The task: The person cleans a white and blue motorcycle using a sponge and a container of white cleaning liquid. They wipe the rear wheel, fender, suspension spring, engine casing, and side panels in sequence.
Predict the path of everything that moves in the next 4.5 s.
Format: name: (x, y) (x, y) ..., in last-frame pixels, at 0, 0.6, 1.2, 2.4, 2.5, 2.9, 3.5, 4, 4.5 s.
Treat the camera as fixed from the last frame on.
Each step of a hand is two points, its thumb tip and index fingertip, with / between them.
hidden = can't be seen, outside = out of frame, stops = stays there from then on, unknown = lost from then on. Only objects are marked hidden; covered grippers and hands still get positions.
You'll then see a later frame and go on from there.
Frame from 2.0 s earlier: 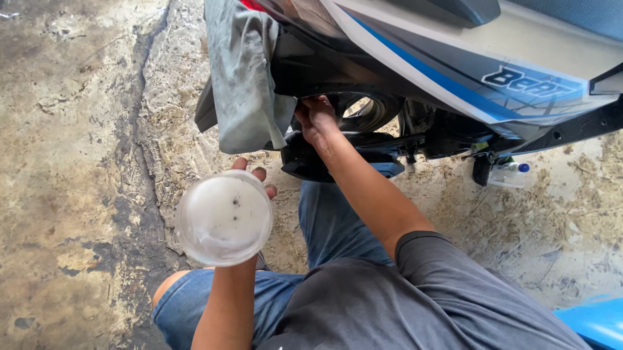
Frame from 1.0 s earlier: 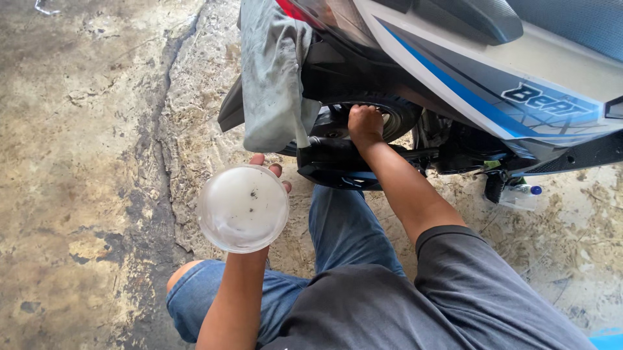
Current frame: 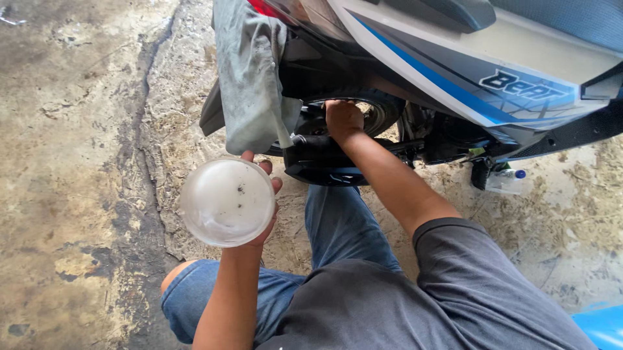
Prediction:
clear plastic jar of white cleaner: (228, 202) (247, 189) (243, 202) (227, 172) (228, 181) (212, 194) (210, 199) (238, 188) (244, 187)
brown sponge: hidden (313, 115) (304, 113) (307, 112) (310, 108) (314, 113) (329, 115) (332, 120) (303, 120)
left hand: (210, 181)/(246, 153) (226, 179)/(260, 156) (219, 175)/(253, 150) (208, 178)/(241, 150) (207, 181)/(238, 153) (196, 189)/(225, 158) (198, 190)/(232, 156) (224, 174)/(255, 148) (233, 175)/(259, 154)
right hand: (330, 108)/(328, 106) (318, 108)/(326, 112) (315, 108)/(323, 106) (314, 120)/(305, 119) (318, 119)/(308, 117) (315, 122)/(306, 118) (338, 120)/(336, 118) (324, 106)/(325, 103) (310, 113)/(314, 111)

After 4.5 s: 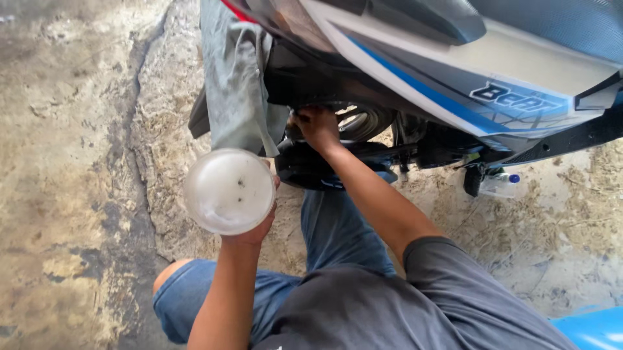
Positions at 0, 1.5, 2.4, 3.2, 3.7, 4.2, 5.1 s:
clear plastic jar of white cleaner: (230, 192) (218, 205) (217, 200) (207, 212) (213, 200) (218, 186) (197, 188)
brown sponge: (296, 119) (326, 118) (347, 112) (334, 122) (328, 116) (333, 118) (326, 114)
black motorcycle rear wheel: (354, 122) (354, 122) (344, 115) (357, 124) (354, 112) (358, 116) (350, 111)
left hand: (218, 180)/(245, 158) (199, 189)/(223, 165) (202, 185)/(234, 159) (196, 192)/(234, 160) (201, 185)/(233, 162) (202, 180)/(234, 155) (187, 184)/(222, 152)
right hand: (304, 112)/(307, 109) (332, 125)/(335, 122) (357, 100)/(356, 99) (358, 104)/(360, 97) (347, 104)/(346, 101) (347, 104)/(346, 101) (336, 102)/(330, 97)

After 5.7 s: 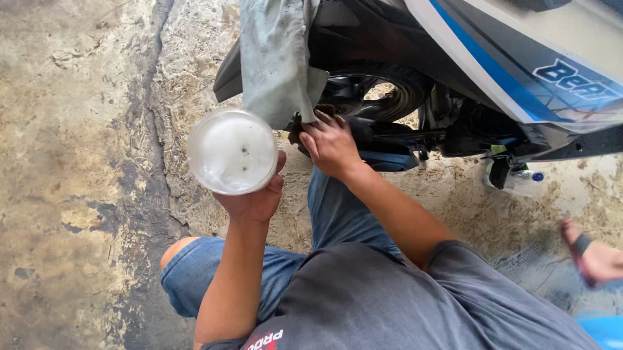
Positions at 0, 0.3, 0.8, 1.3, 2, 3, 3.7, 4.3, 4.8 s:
clear plastic jar of white cleaner: (233, 153) (241, 161) (260, 164) (216, 169) (176, 119) (194, 127) (204, 111) (204, 111) (222, 119)
brown sponge: (297, 129) (292, 127) (368, 110) (336, 136) hidden (370, 180) (285, 144) (267, 164) (290, 165)
left hand: (209, 162)/(246, 135) (214, 164)/(249, 137) (238, 160)/(270, 140) (203, 161)/(237, 134) (161, 110)/(209, 88) (179, 100)/(233, 104) (128, 69)/(212, 69) (140, 96)/(200, 56) (167, 105)/(213, 66)
right hand: (307, 136)/(306, 126) (298, 130)/(301, 120) (366, 117)/(369, 118) (350, 136)/(350, 137) (329, 126)/(327, 121) (379, 178)/(379, 171) (269, 143)/(316, 133) (267, 178)/(255, 151) (286, 169)/(277, 153)

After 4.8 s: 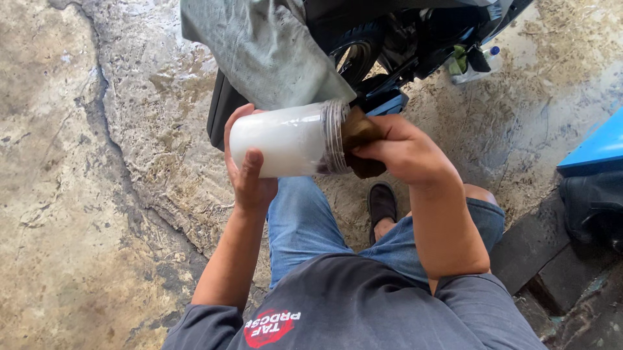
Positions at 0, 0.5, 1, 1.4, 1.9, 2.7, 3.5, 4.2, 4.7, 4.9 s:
clear plastic jar of white cleaner: (290, 141) (281, 136) (273, 129) (260, 121) (248, 122) (218, 110) (216, 123) (249, 114) (252, 115) (247, 111)
brown sponge: (362, 142) (400, 84) (368, 40) (356, 13) (303, 25) (341, 65) (366, 30) outside outside outside
left hand: (252, 153)/(248, 106) (225, 145)/(244, 110) (213, 137)/(243, 103) (201, 131)/(241, 97) (197, 134)/(230, 98) (175, 129)/(215, 91) (167, 143)/(204, 106) (193, 124)/(239, 94) (198, 124)/(240, 95) (190, 123)/(230, 89)
right hand: (361, 147)/(346, 140) (406, 84)/(404, 65) (376, 48)/(378, 17) (361, 31)/(358, 1) (322, 33)/(313, 13) (303, 104)/(300, 93) (247, 152)/(235, 136) (386, 19)/outside outside outside

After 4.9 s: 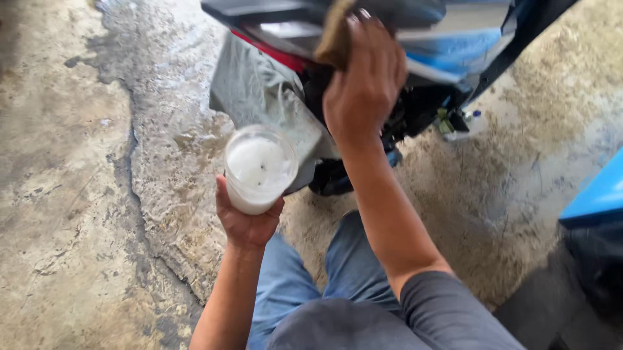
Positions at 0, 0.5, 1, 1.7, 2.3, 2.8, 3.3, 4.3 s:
clear plastic jar of white cleaner: (260, 170) (239, 149) (222, 144) (212, 121) (217, 107) (205, 111) (214, 130) (181, 108)
brown sponge: (337, 35) (277, 31) (240, 27) (231, 18) (281, 86) (277, 89) (300, 97) (234, 120)
left hand: (214, 179)/(248, 153) (192, 162)/(225, 133) (171, 144)/(207, 121) (163, 110)/(213, 102) (178, 98)/(222, 93) (164, 104)/(213, 99) (172, 122)/(218, 114) (143, 106)/(163, 79)
right hand: (329, 46)/(343, 12) (293, 56)/(295, 19) (264, 50)/(256, 17) (251, 45)/(242, 11) (275, 96)/(286, 72) (286, 115)/(292, 89) (318, 113)/(313, 87) (236, 119)/(222, 109)

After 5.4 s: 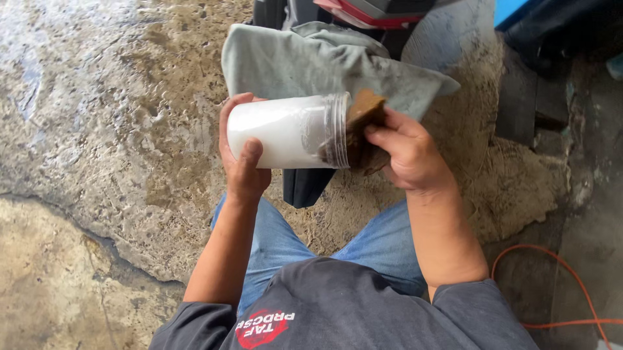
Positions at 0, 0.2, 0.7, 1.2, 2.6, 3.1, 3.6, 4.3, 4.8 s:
clear plastic jar of white cleaner: (289, 131) (274, 119) (275, 116) (258, 134) (227, 101) stops
brown sponge: (360, 133) (389, 159) (324, 182) (327, 176) (279, 197) (287, 190) hidden hidden (328, 185)
left hand: (253, 144)/(245, 94) (220, 132)/(231, 87) (210, 136)/(243, 97) (207, 145)/(247, 121) (181, 121)/(242, 101) (186, 120)/(246, 98) (183, 123)/(244, 101) (192, 119)/(244, 96) (191, 125)/(245, 103)
right hand: (376, 130)/(357, 109) (400, 161)/(391, 141) (320, 188)/(317, 179) (340, 177)/(346, 169) (277, 191)/(277, 184) (297, 196)/(292, 190) (352, 157)/(358, 154) (381, 91)/(384, 79) (320, 188)/(323, 180)

